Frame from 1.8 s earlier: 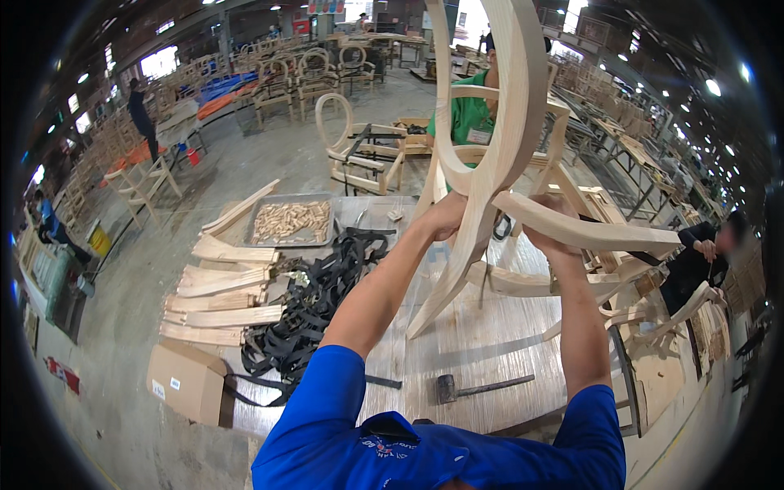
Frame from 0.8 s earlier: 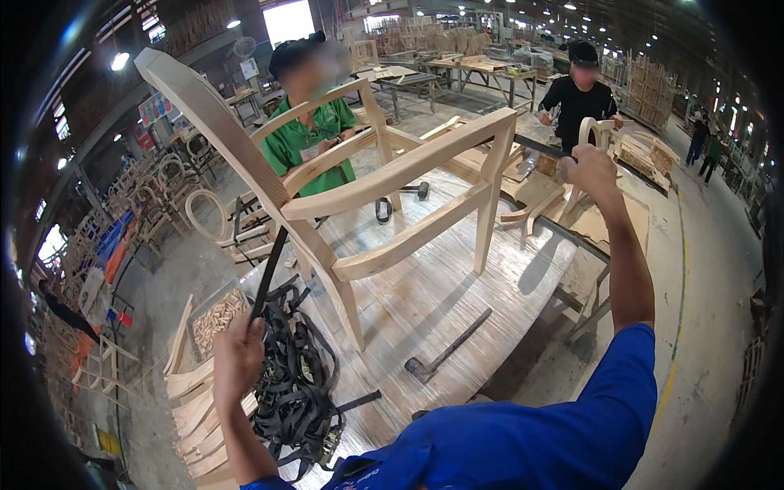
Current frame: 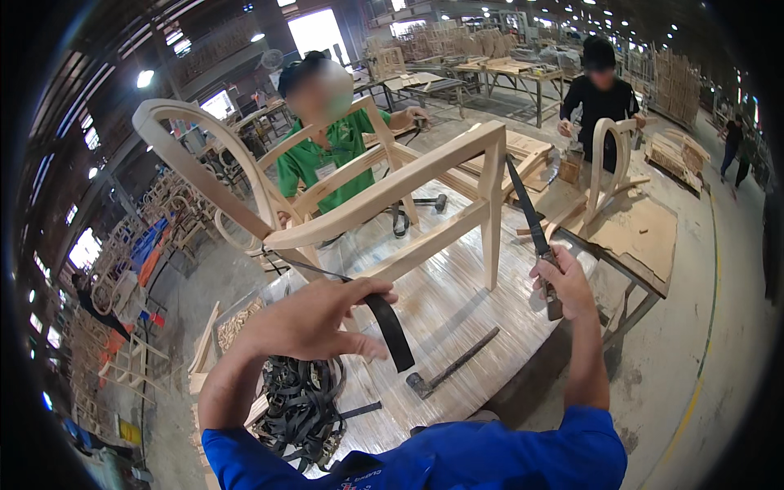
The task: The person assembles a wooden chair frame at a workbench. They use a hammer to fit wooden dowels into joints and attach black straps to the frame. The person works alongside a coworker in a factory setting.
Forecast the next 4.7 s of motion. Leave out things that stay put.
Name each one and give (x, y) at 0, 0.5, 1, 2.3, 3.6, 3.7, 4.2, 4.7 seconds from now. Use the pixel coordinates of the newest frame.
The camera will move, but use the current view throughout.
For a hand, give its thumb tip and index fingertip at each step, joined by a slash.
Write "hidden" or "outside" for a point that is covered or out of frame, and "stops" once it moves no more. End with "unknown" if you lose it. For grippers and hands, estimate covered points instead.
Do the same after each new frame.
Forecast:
black ratchet strap: (541, 245) (593, 207) (597, 205) (459, 221) (449, 232) (445, 231) (436, 226) (437, 222)
left hand: (384, 353)/(389, 290) (380, 292)/(368, 287) (404, 288)/(408, 279) (425, 231)/(426, 232) (430, 237)/(432, 236) (426, 236)/(430, 232) (421, 238)/(409, 216) (434, 242)/(425, 237)
right hand: (537, 265)/(538, 255) (610, 239)/(609, 225) (630, 228)/(627, 205) (474, 187)/(471, 204) (458, 199)/(459, 215) (456, 210)/(456, 215) (447, 224)/(452, 211) (446, 231)/(453, 214)

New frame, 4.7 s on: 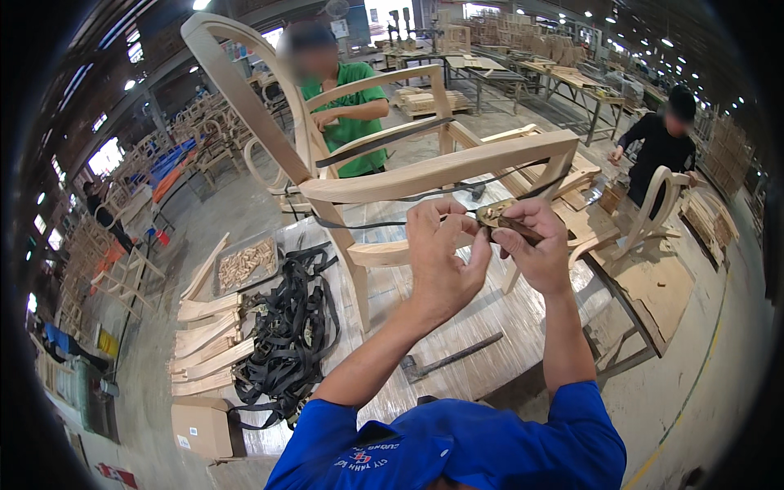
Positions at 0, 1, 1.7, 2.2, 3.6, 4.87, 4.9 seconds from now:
black ratchet strap: (490, 217) (485, 227) (492, 225) (485, 220) (490, 215) (500, 198) (503, 197)
left hand: (480, 237)/(474, 230) (467, 239)/(460, 238) (471, 255)/(467, 246) (401, 244)/(393, 234) (501, 243)/(480, 236) (439, 224)/(434, 213) (439, 223)/(434, 213)
right hand: (497, 229)/(507, 213) (570, 165)/(549, 167) (501, 249)/(496, 217) (495, 240)/(485, 228) (511, 237)/(497, 224) (544, 190)/(537, 195) (550, 193)/(544, 196)

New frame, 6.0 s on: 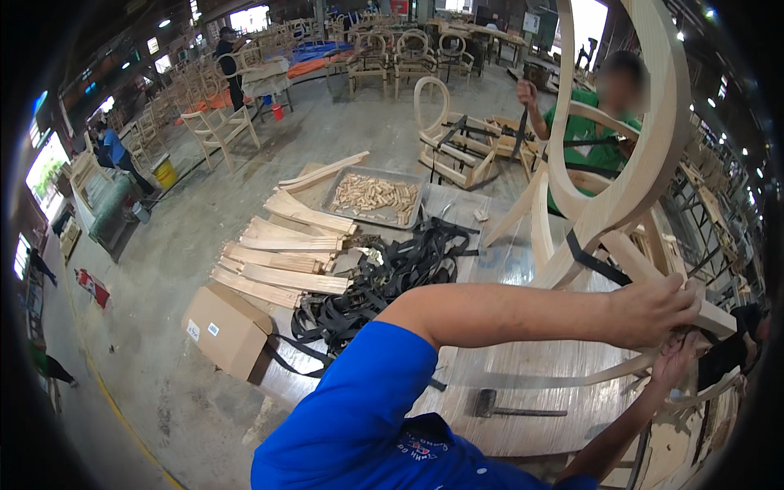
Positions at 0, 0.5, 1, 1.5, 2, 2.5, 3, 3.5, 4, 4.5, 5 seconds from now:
black ratchet strap: (680, 331) (676, 327) (669, 333) (659, 300) (666, 307) (661, 298) (657, 301) (654, 302) (650, 297) (652, 290) (648, 287)
oval-backed wooden armchair frame: (631, 260) (627, 261) (625, 265) (624, 237) (624, 241) (630, 243) (637, 259) (624, 250) stops
left hand: (650, 334)/(657, 318) (653, 325)/(669, 301) (656, 328)/(677, 303) (652, 305)/(651, 301) (675, 295)/(661, 276) (681, 293)/(652, 269) (661, 279)/(662, 256) (646, 293)/(644, 296) (642, 297)/(642, 286) (649, 299)/(647, 277) (644, 307)/(637, 302)
right hand: (693, 329)/(689, 321) (684, 333)/(683, 330) (664, 340)/(657, 346) (681, 306)/(667, 313) (681, 311)/(670, 320) (678, 304)/(667, 314) (662, 308)/(666, 311) (663, 320)/(673, 312) (644, 347)/(655, 334) (651, 334)/(657, 324) (669, 301)/(668, 295)

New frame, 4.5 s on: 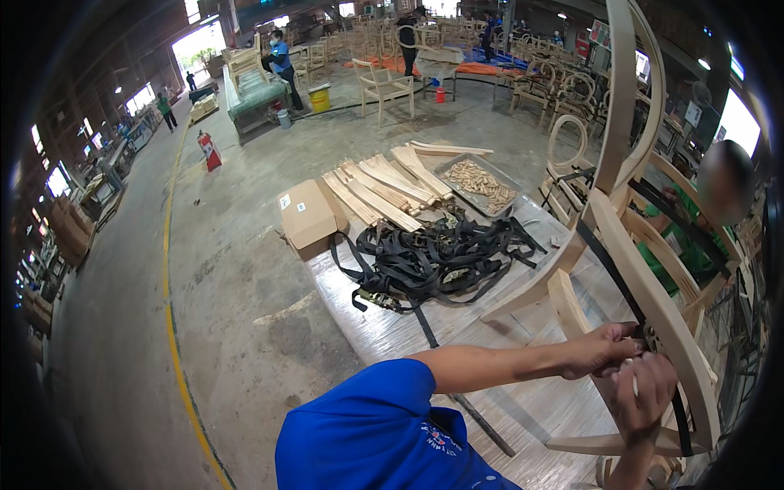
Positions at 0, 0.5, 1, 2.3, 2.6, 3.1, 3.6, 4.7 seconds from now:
black ratchet strap: (647, 334) (648, 341) (675, 390) (639, 345) (618, 306) (649, 352) (651, 351) (646, 337)
oval-backed wooden armchair frame: (637, 276) (637, 276) (644, 252) hidden (634, 275) (635, 257) (627, 249) (667, 306)
left hand: (641, 345)/(653, 333) (632, 352)/(630, 348) (660, 354)/(663, 332) unknown
right hand: (622, 379)/(634, 371) (663, 374)/(667, 375) (690, 410)/(686, 406) (629, 426)/(627, 442) (649, 402)/(662, 393) (655, 363)/(648, 368) (657, 369)/(651, 373) (619, 457)/(623, 456)

